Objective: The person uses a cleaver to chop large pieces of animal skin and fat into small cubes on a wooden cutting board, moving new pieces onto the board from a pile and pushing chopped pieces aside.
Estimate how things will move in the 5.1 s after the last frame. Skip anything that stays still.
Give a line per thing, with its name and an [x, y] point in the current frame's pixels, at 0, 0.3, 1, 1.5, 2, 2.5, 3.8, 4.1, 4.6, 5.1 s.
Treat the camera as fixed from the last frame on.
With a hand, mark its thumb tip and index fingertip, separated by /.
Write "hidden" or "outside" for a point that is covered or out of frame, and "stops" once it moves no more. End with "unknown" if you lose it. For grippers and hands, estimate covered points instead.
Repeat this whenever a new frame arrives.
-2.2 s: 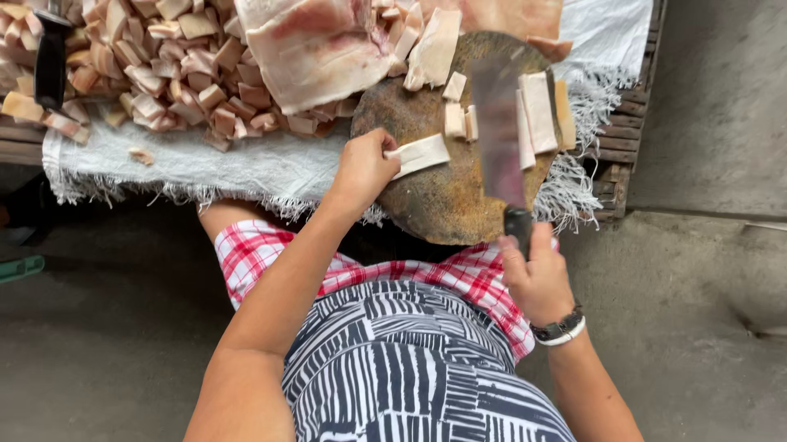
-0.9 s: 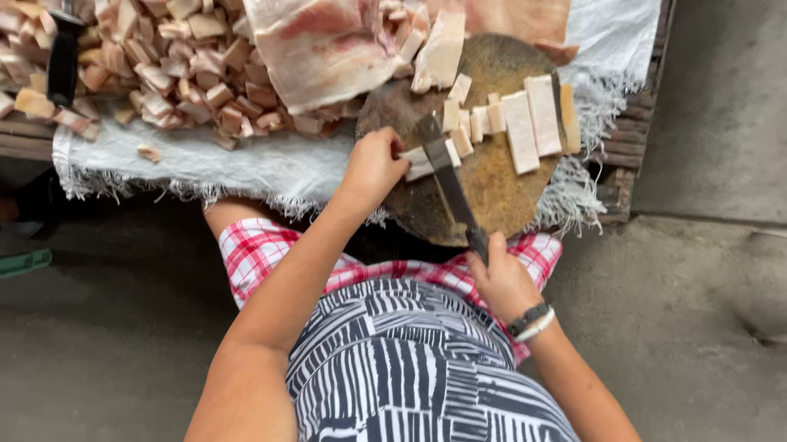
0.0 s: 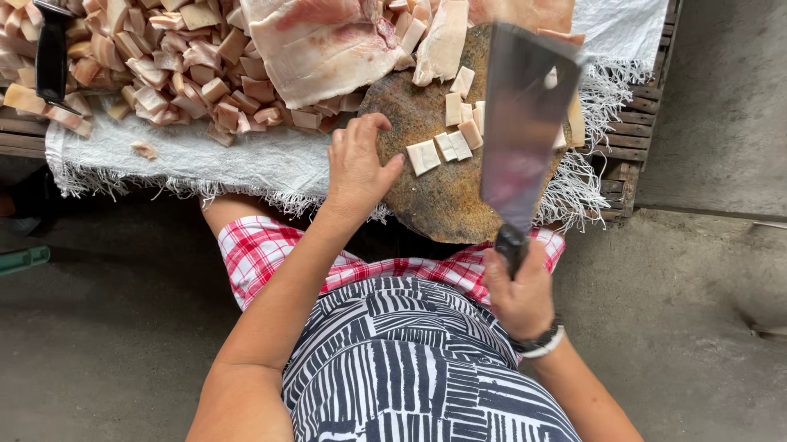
steel cleaver with black handle: [523, 153] [449, 179] [654, 122] [438, 151] [503, 96] [489, 134] [442, 179] [440, 174] [624, 126] [656, 125]
long white strip of fat: [524, 128] [524, 128] [523, 135] [397, 90] [422, 138] [421, 149] [416, 157] [411, 163] hidden hidden
left hand: [401, 162]/[386, 126] [414, 175]/[410, 152] [519, 117]/[521, 98] [403, 93]/[397, 69] [400, 151]/[392, 135] [403, 156]/[397, 141] [390, 156]/[378, 143] [409, 163]/[406, 149] [472, 134]/[495, 128] [515, 93]/[561, 73]
right hand: [484, 255]/[503, 250] [474, 255]/[489, 251] [583, 232]/[595, 231] [466, 223]/[480, 221] [504, 206]/[519, 197] [499, 233]/[515, 227] [461, 243]/[482, 237] [466, 247]/[481, 245] [576, 233]/[586, 231] [595, 233]/[604, 234]

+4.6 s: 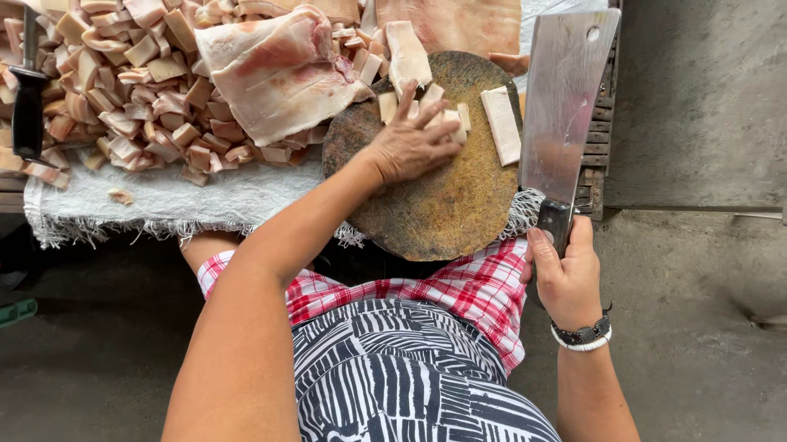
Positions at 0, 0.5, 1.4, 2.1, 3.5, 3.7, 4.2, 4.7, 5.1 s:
steel cleaver with black handle: [562, 129] [591, 126] [523, 129] [429, 188] [470, 161] [547, 138] [728, 102] [734, 127] [510, 168]
long white strip of fat: [502, 125] [502, 128] [384, 173] [382, 180] hidden hidden hidden hidden hidden
yellowish strip of skin and fat: [524, 122] [524, 122] [524, 122] [524, 122] [524, 122] [529, 118] [538, 111] [577, 76] [425, 160]
left hand: [434, 148]/[455, 141] [471, 106]/[511, 84] [367, 183]/[359, 166] [372, 185]/[368, 169] [409, 199]/[428, 179] [439, 130]/[462, 119] [554, 117]/[555, 110] [562, 100]/[582, 68] [425, 172]/[412, 132]
right hand: [533, 233]/[544, 230] [550, 232]/[560, 231] [473, 244]/[488, 239] [452, 260]/[467, 252] [479, 253]/[492, 250] [524, 241]/[535, 239] [646, 221]/[662, 223] [644, 240]/[657, 239] [504, 256]/[512, 254]

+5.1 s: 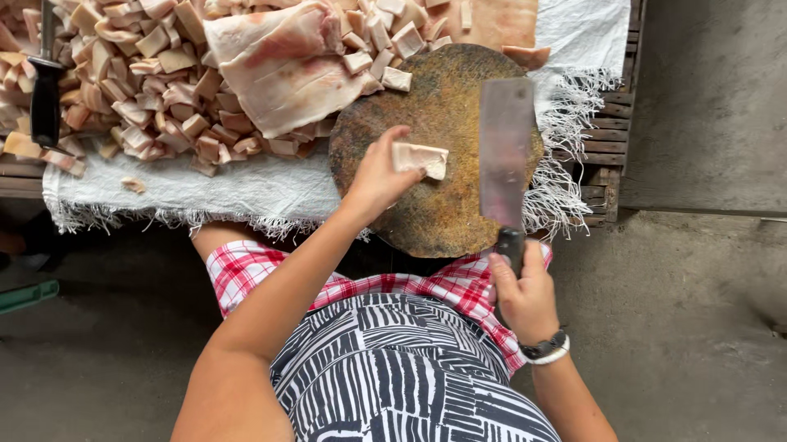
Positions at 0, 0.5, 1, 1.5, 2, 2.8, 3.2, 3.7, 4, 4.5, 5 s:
steel cleaver with black handle: [505, 169] [483, 121] [460, 158] [457, 160] [445, 162] [488, 142] [417, 177] [496, 176] [496, 173] [463, 156] [460, 146]
yellowish strip of skin and fat: [419, 160] [393, 162] [390, 168] [385, 172] [381, 175] [379, 176] [377, 176] hidden hidden hidden hidden
left hand: [420, 171]/[408, 131] [377, 176]/[373, 158] [376, 182]/[372, 164] [377, 180]/[372, 163] [382, 176]/[369, 164] [370, 178]/[357, 166] [379, 185]/[373, 168] [438, 189]/[456, 175] [376, 14]/[377, 19] [339, 26]/[336, 6] [330, 56]/[333, 36]
right hand: [496, 260]/[505, 258] [474, 242]/[494, 238] [466, 253]/[484, 251] [468, 250]/[487, 246] [463, 256]/[480, 251] [446, 259]/[465, 249] [439, 260]/[455, 255] [484, 252]/[496, 251] [485, 247]/[502, 246] [469, 228]/[488, 220] [467, 220]/[486, 211]

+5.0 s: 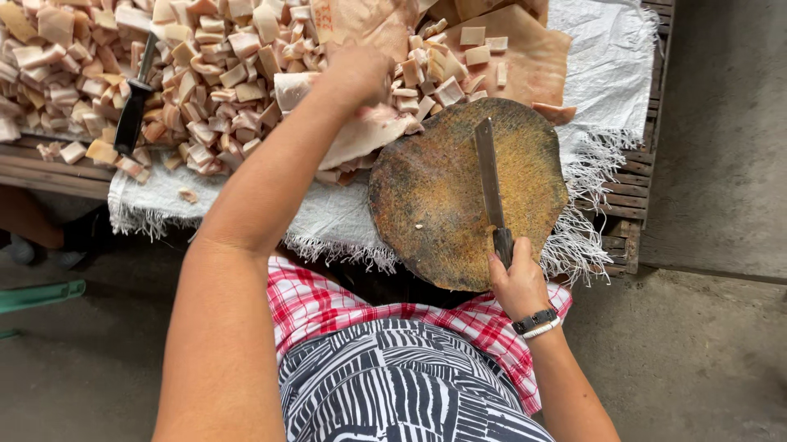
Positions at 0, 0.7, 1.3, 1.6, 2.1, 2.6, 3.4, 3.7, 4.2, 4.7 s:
steel cleaver with black handle: [489, 187] [500, 183] [512, 189] [508, 196] [456, 209] [444, 213] [462, 214] [537, 172] [479, 211] [505, 191]
wide ragged strip of pale fat: hidden [455, 28] [474, 173] [450, 191] [452, 191] [454, 189] [473, 193] [464, 190] [460, 190] hidden
left hand: [379, 99]/[382, 82] [442, 52]/[437, 40] [463, 174]/[468, 165] [402, 190]/[418, 175] [408, 203]/[410, 183] [419, 202]/[414, 178] [442, 212]/[437, 186] [435, 211]/[433, 193] [450, 205]/[443, 178] [404, 197]/[412, 179]
right hand: [491, 255]/[509, 249] [496, 252]/[514, 249] [507, 259]/[517, 257] [505, 268]/[518, 263] [468, 282]/[482, 276] [456, 288]/[476, 281] [472, 284]/[492, 278] [519, 280]/[539, 276] [494, 288]/[513, 281] [503, 277]/[516, 277]

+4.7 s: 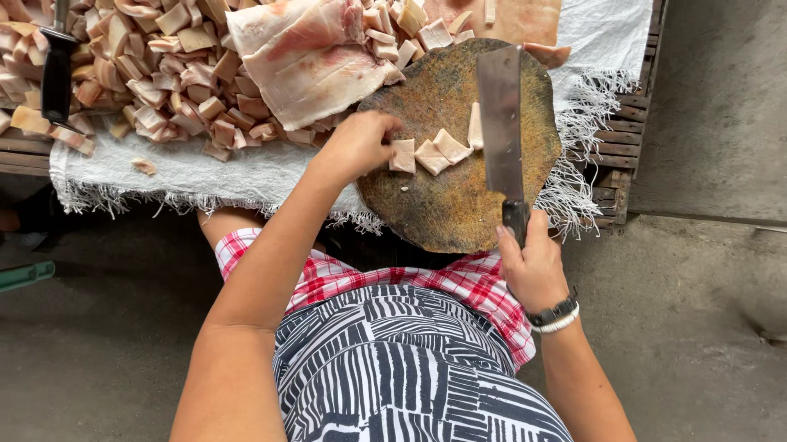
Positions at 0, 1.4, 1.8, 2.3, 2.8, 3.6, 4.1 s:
steel cleaver with black handle: [503, 138] [482, 149] [502, 149] [459, 179] [531, 139] [523, 136] [480, 168]
left hand: [392, 150]/[400, 131] [387, 133]/[392, 116] [437, 178]/[422, 148] [422, 181]/[412, 159] [443, 146]/[458, 113] [442, 164]/[437, 149] [446, 163]/[437, 138]
right hand: [501, 231]/[515, 230] [483, 244]/[497, 239] [494, 242]/[507, 240] [461, 254]/[480, 246] [512, 237]/[525, 229] [508, 237]/[523, 235] [490, 245]/[505, 244]

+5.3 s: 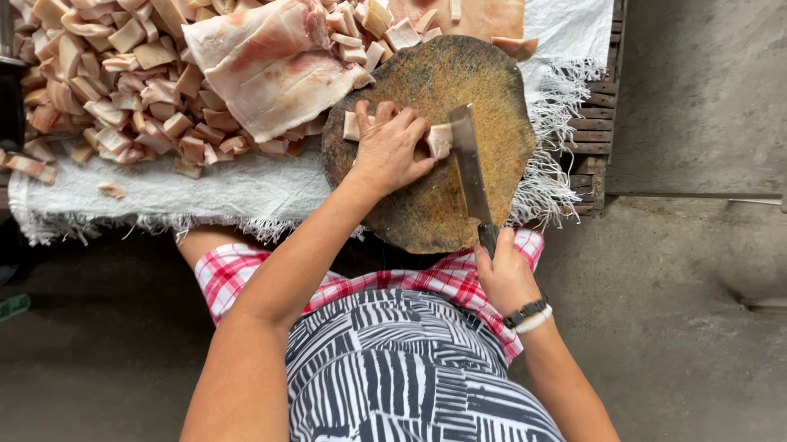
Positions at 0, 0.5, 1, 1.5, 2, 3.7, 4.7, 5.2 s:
steel cleaver with black handle: [471, 177] [548, 118] [488, 159] [497, 146] [450, 164] [515, 150] outside [527, 21]
large tan sheet of pork skin: [475, 17] [475, 17] [475, 17] [475, 17] [475, 17] [475, 17] outside outside
left hand: [433, 162]/[424, 129] [416, 158]/[410, 138] [412, 166]/[402, 158] [421, 165]/[409, 154] [415, 178]/[412, 157] outside outside outside
right hand: [480, 242]/[498, 236] [512, 233]/[530, 230] [491, 233]/[506, 228] [473, 232]/[489, 225] [456, 236]/[472, 234] [505, 225]/[522, 219] [503, 71]/[523, 66] [505, 116]/[521, 117]

